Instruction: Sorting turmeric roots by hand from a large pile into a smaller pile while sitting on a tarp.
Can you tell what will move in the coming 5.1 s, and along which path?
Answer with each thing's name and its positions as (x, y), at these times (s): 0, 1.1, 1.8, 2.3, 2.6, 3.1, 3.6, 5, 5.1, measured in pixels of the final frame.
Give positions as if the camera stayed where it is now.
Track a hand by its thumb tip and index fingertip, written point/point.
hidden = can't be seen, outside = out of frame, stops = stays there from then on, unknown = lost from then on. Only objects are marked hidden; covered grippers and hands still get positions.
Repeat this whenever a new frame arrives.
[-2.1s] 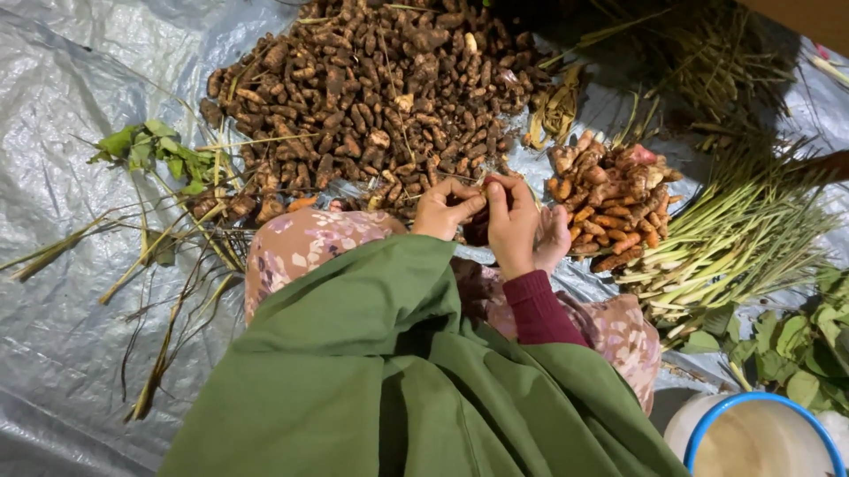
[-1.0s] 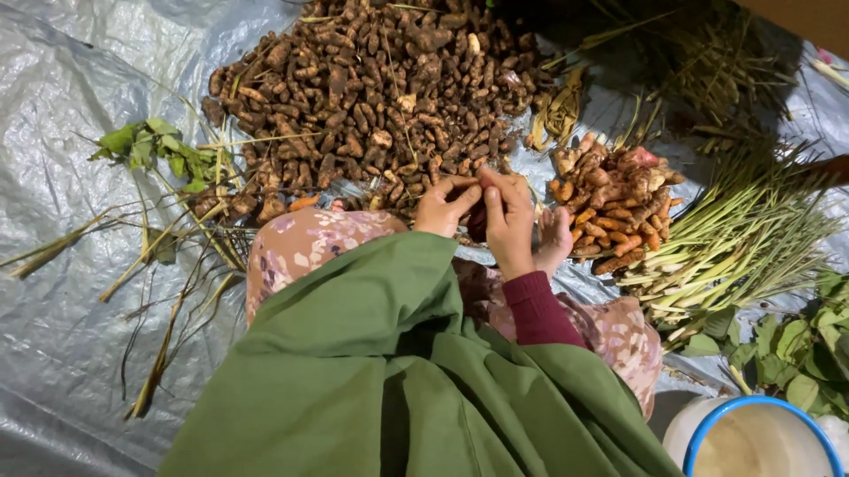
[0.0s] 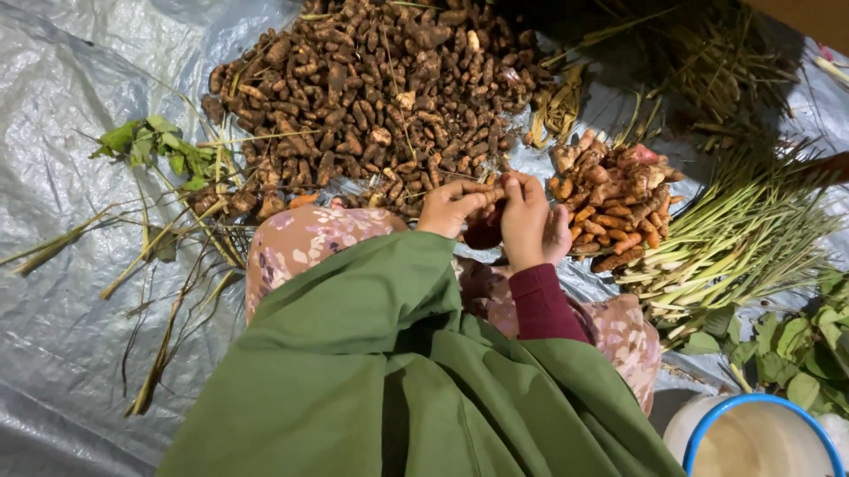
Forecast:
maroon cloth: (486, 228) (492, 228) (526, 200) (488, 220) (497, 219) (502, 231) (621, 195) (560, 192) (551, 193)
small turmeric root: (491, 195) (487, 193) (467, 178) (485, 196) (482, 191) (490, 187) hidden hidden hidden
left hand: (484, 200)/(485, 188) (487, 204)/(485, 199) (469, 184)/(471, 172) (488, 207)/(485, 194) (488, 205)/(485, 183) (489, 209)/(490, 190) (342, 145)/(330, 150) (464, 166)/(476, 170) (475, 174)/(459, 176)
right hand: (512, 180)/(506, 177) (496, 182)/(489, 189) (552, 173)/(548, 157) (498, 187)/(496, 183) (521, 181)/(511, 168) (502, 190)/(501, 191) (668, 167)/(659, 186) (598, 163)/(593, 143) (588, 164)/(583, 147)

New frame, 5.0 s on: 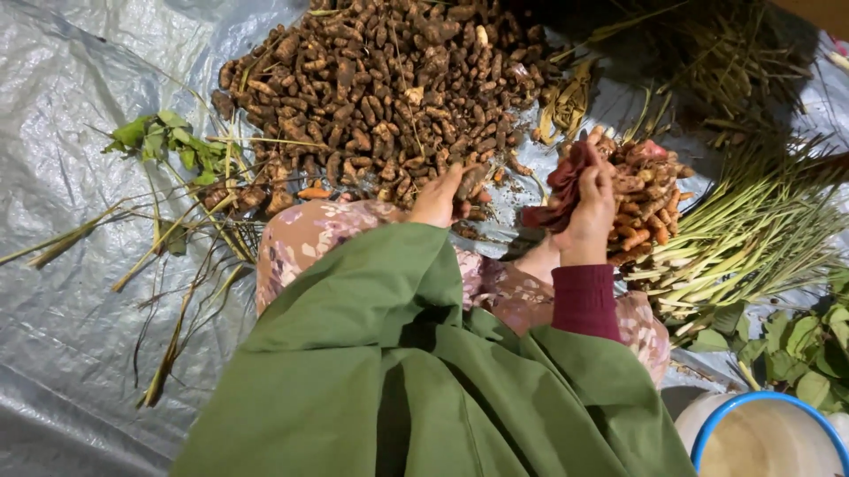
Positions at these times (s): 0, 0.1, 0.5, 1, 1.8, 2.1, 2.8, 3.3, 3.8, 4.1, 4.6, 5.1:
maroon cloth: (562, 189) (554, 190) (485, 201) (508, 216) (508, 211) (494, 210) (499, 201) (519, 193) (512, 210) (498, 203) (498, 195) (525, 194)
thick brown turmeric root: (470, 183) (463, 182) (477, 189) (498, 208) (497, 194) (483, 197) (481, 195) (493, 192) (499, 200) (481, 194) stops
left hand: (466, 163)/(478, 167) (477, 171)/(461, 174) (484, 199)/(492, 208) (496, 221)/(498, 208) (498, 213)/(500, 194) (490, 211)/(492, 202) (486, 216)/(478, 186) (496, 217)/(493, 195) (495, 221)/(495, 193) (487, 207)/(492, 196) (490, 200)/(491, 190) (475, 194)/(485, 173)
right hand: (601, 160)/(596, 140) (591, 161)/(586, 144) (487, 186)/(486, 158) (512, 169)/(505, 181) (517, 174)/(506, 162) (493, 190)/(484, 170) (485, 198)/(494, 161) (533, 164)/(521, 170) (520, 166)/(519, 173) (485, 189)/(489, 167) (492, 188)/(493, 156) (552, 162)/(539, 166)

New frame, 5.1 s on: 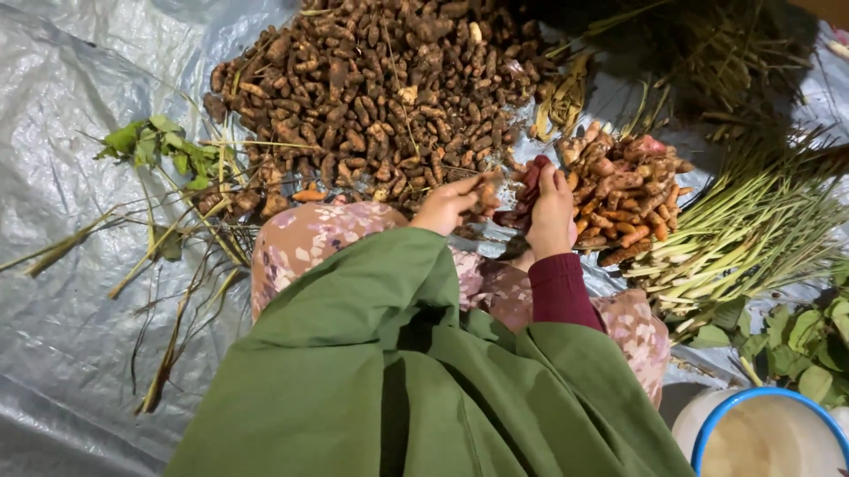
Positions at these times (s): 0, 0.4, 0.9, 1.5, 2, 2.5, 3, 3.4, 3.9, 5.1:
maroon cloth: (525, 195) (490, 197) (514, 196) (499, 202) (488, 209) (494, 211) (468, 205) (494, 213) (490, 208) (499, 208)
left hand: (474, 195)/(485, 174) (477, 188)/(489, 199) (471, 185)/(490, 174) (472, 179)/(480, 200) (467, 178)/(473, 211) (469, 181)/(477, 218) (459, 177)/(467, 179) (474, 178)/(483, 204) (474, 188)/(475, 184) (470, 171)/(471, 182)
right hand: (552, 162)/(539, 167) (481, 182)/(481, 167) (541, 161)/(530, 163) (518, 163)/(504, 155) (506, 168)/(497, 166) (510, 173)/(502, 171) (470, 184)/(467, 177) (510, 164)/(504, 168) (480, 180)/(489, 179) (507, 166)/(491, 172)

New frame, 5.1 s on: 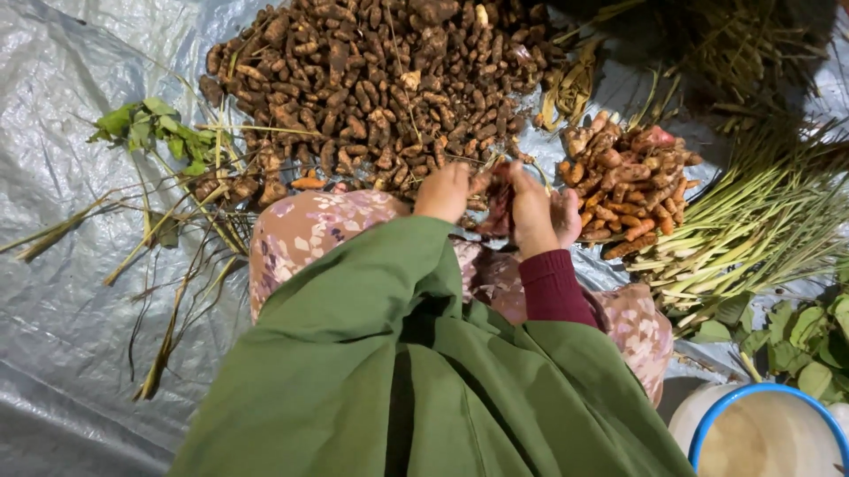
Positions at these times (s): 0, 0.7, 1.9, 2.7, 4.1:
maroon cloth: (499, 203) (494, 220) (484, 212) (491, 205) (484, 212)
right hand: (507, 160)/(491, 166) (501, 169)/(493, 188) (498, 167)/(492, 173) (512, 159)/(496, 148) (505, 158)/(499, 168)

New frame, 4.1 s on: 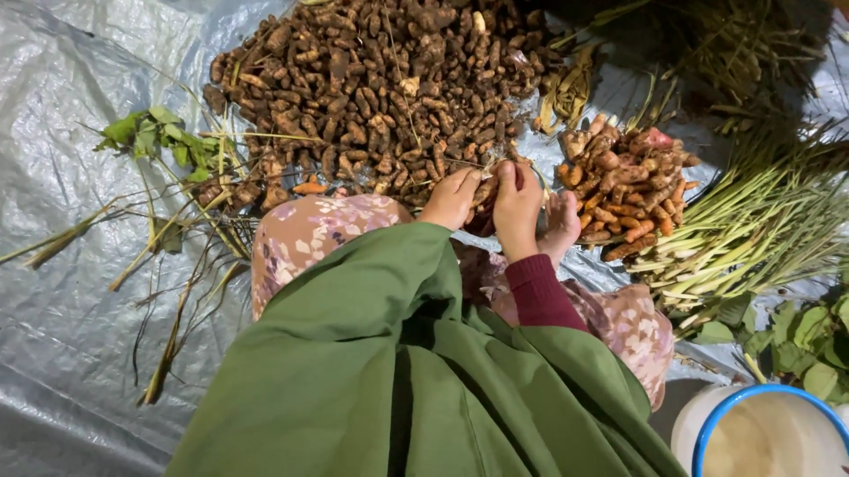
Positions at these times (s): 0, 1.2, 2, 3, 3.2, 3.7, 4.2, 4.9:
maroon cloth: (486, 216) (491, 204) (494, 211) (511, 201) (494, 215) (493, 210) (524, 192) (488, 206)
left hand: (472, 172)/(484, 178) (489, 189)/(487, 180) (497, 211)/(477, 221) (491, 201)/(489, 212) (489, 209)/(482, 218) (483, 199)/(486, 197) (490, 202)/(499, 175) (469, 170)/(471, 166)
right hand: (506, 162)/(500, 172) (491, 175)/(491, 143) (496, 176)/(490, 167) (533, 160)/(506, 153) (492, 181)/(488, 170) (485, 191)/(483, 153) (536, 163)/(531, 155) (499, 159)/(478, 147)

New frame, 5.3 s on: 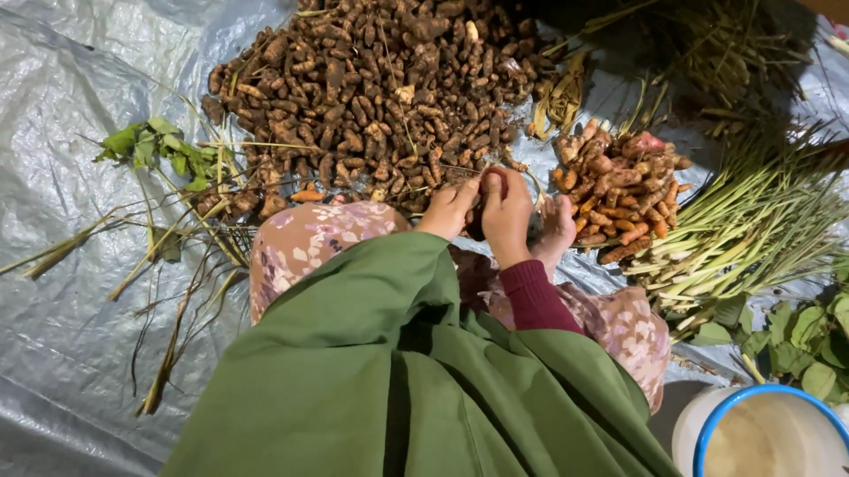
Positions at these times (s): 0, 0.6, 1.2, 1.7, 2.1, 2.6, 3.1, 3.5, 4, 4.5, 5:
maroon cloth: (483, 205) (492, 207) (488, 217) (471, 223) (493, 221) (485, 219) (492, 218) (486, 222) (502, 207) (488, 230) (512, 195)
thick brown turmeric root: (474, 201) (480, 203) (487, 191) (488, 195) (489, 198) (482, 200) (482, 196) (471, 190) (481, 199) (480, 201) (469, 186)
left hand: (476, 182)/(477, 217) (479, 184)/(489, 196) (488, 187)/(490, 186) (466, 168)/(472, 173) (478, 180)/(495, 203) (481, 183)/(486, 208) (485, 181)/(468, 221) (459, 168)/(460, 216) (469, 172)/(461, 219) (479, 176)/(460, 223) (453, 162)/(482, 162)
right hand: (492, 175)/(491, 172) (498, 172)/(499, 170) (505, 172)/(499, 176) (476, 183)/(486, 157) (519, 168)/(513, 167) (501, 175)/(493, 169) (502, 171)/(505, 170) (489, 177)/(488, 174) (535, 153)/(508, 170) (495, 171)/(492, 184) (531, 165)/(528, 167)

